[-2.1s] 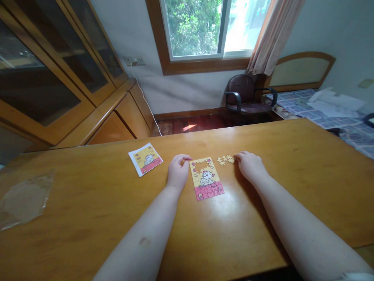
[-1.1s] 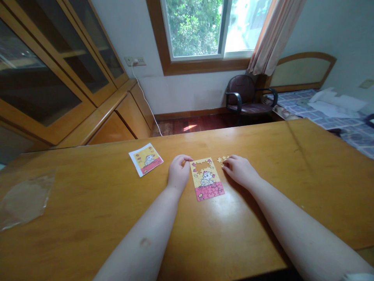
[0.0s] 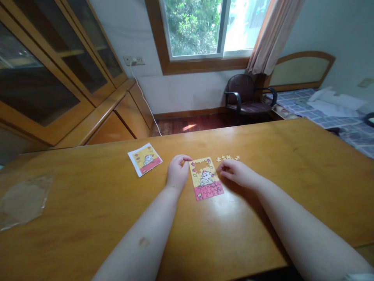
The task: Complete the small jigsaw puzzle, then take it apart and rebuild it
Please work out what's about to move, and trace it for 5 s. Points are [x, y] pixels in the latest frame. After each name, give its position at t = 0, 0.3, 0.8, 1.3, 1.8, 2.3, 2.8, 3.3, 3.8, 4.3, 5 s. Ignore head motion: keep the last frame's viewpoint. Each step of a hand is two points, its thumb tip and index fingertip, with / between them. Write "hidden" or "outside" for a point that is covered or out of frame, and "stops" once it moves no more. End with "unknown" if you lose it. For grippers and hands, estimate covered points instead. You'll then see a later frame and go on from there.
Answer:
small yellow jigsaw piece: [218, 171] [213, 173] [211, 174] [218, 178] [216, 178] [213, 178] [211, 177] [208, 175] [204, 173] stops
left hand: [186, 162]/[191, 162] [186, 162]/[191, 162] [186, 162]/[191, 162] [185, 163]/[191, 162] [186, 162]/[191, 162] [191, 167]/[191, 162] stops
right hand: [223, 173]/[220, 173] [216, 175]/[215, 173] [215, 175]/[213, 175] [220, 177]/[220, 180] [219, 181]/[219, 182] [218, 184]/[215, 185] [215, 178]/[213, 178] [210, 177]/[210, 177] [206, 176]/[205, 176] [208, 178]/[207, 177] [207, 181]/[205, 177]

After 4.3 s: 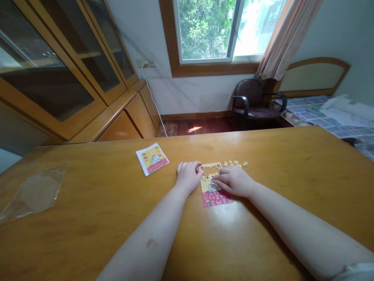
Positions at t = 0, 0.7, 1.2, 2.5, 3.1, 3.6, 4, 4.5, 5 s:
right hand: [215, 182]/[213, 181] [214, 185]/[211, 181] [213, 185]/[210, 176] [213, 193]/[206, 180] [216, 178]/[213, 168] [228, 163]/[228, 163] [229, 163]/[226, 162] [228, 166]/[227, 166] [226, 167]/[227, 167]

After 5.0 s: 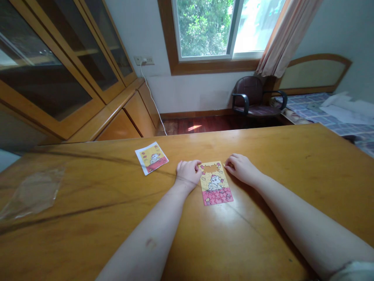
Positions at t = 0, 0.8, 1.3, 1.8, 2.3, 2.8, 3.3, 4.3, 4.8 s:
small yellow jigsaw piece: [225, 165] [225, 165] [221, 166] [209, 170] [208, 167] [205, 167] stops
right hand: [226, 166]/[227, 166] [228, 167]/[226, 167] [227, 168]/[222, 167] [210, 174]/[208, 172] [209, 169]/[207, 165] stops

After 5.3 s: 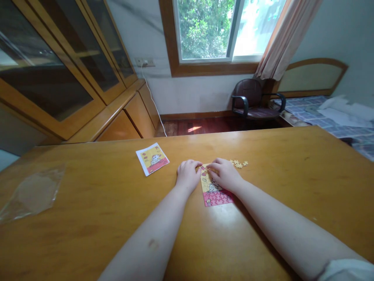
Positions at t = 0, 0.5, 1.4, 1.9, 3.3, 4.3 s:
small yellow jigsaw piece: [245, 163] [244, 163] [244, 170] [234, 178] [213, 177] [209, 174]
right hand: [210, 170]/[207, 168] [248, 164]/[245, 162] [248, 175]/[250, 177] [239, 182]/[237, 182] [214, 185]/[214, 183] [213, 184]/[209, 179]

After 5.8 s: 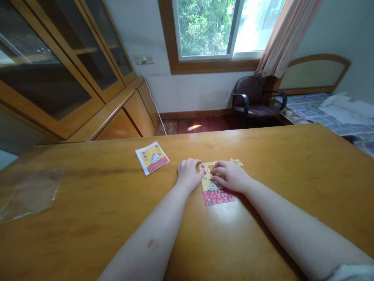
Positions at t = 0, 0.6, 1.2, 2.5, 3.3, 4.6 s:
small yellow jigsaw piece: [232, 160] [232, 160] [232, 160] [231, 160] [225, 164] [214, 167]
left hand: [203, 168]/[201, 164] [202, 169]/[201, 164] [200, 168]/[201, 164] [215, 182]/[209, 162] unknown
right hand: [213, 177]/[211, 175] [212, 178]/[210, 174] [212, 176]/[210, 171] [231, 161]/[233, 162] [229, 166]/[225, 165] [217, 169]/[214, 168]

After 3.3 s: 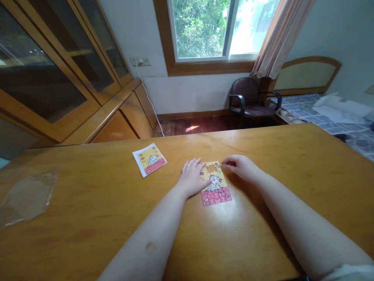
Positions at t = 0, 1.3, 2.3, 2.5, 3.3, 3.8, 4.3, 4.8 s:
small yellow jigsaw piece: [222, 164] [211, 167] [214, 165] [213, 166] [214, 166] hidden hidden hidden
right hand: [226, 166]/[222, 165] [214, 169]/[211, 168] [217, 167]/[215, 166] [217, 168]/[215, 167] [219, 167]/[216, 167] [235, 156]/[233, 158] [238, 163]/[238, 164] [237, 165]/[237, 165]

